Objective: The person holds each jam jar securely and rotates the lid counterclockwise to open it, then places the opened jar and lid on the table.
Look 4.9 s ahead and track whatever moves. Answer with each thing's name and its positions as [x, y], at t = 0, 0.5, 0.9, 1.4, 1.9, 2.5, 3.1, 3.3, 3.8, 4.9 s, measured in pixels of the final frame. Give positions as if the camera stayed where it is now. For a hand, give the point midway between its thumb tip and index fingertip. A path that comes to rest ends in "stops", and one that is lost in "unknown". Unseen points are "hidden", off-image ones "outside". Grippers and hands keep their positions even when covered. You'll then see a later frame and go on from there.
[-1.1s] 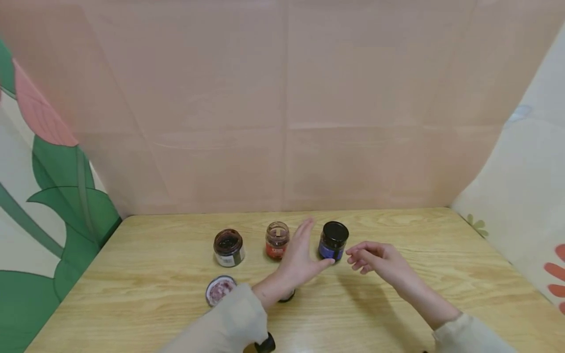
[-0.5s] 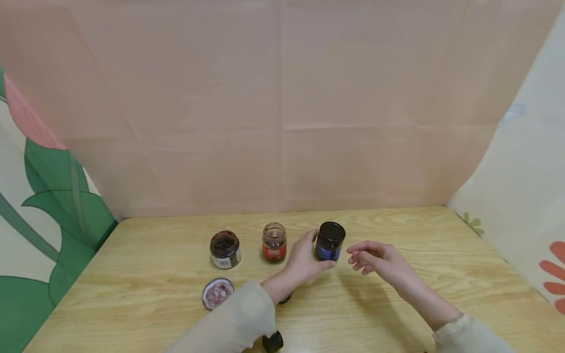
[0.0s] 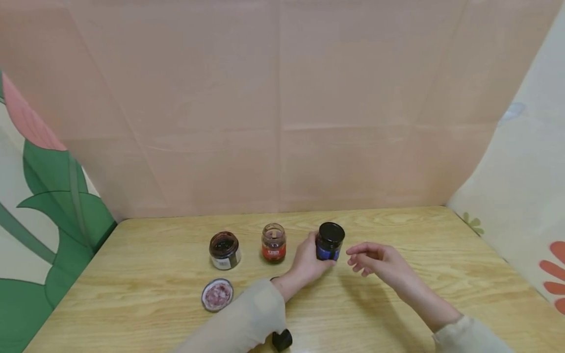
glass jam jar with blue label: [328, 246] [327, 249] [325, 253] [323, 260] [322, 261] [322, 264] [321, 265] stops
black jar lid with white inside: [331, 232] [329, 235] [332, 242] [332, 245] [331, 243] [333, 245] [331, 245] stops
left hand: [339, 247] [338, 253] [335, 260] [334, 267] [336, 267] [339, 276] [336, 273] [336, 273] [333, 270] [332, 268]
right hand: [361, 255] [362, 256] [362, 246] [354, 245] [348, 245] [343, 249] [336, 243] [337, 242] [348, 238] [338, 246]

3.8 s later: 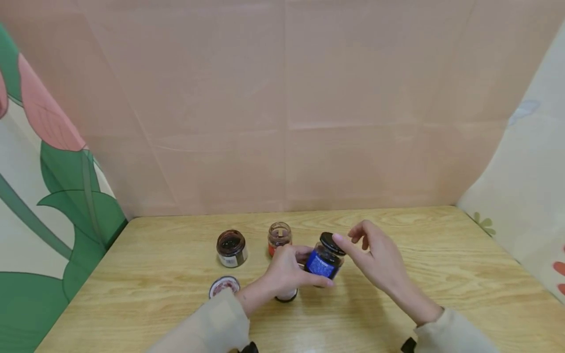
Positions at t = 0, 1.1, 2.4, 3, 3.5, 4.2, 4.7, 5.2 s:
glass jam jar with blue label: [324, 261] [323, 260] [324, 262] [318, 260] [321, 258] [316, 251] [324, 247] [326, 244]
black jar lid with white inside: [334, 243] [334, 241] [336, 244] [332, 242] [337, 233] [348, 236] [361, 249] [365, 265]
left hand: [339, 269] [338, 267] [340, 270] [334, 269] [334, 264] [329, 258] [336, 256] [338, 249]
right hand: [353, 238] [344, 245] [343, 243] [337, 241] [349, 232] [366, 231] [375, 242] [377, 260]

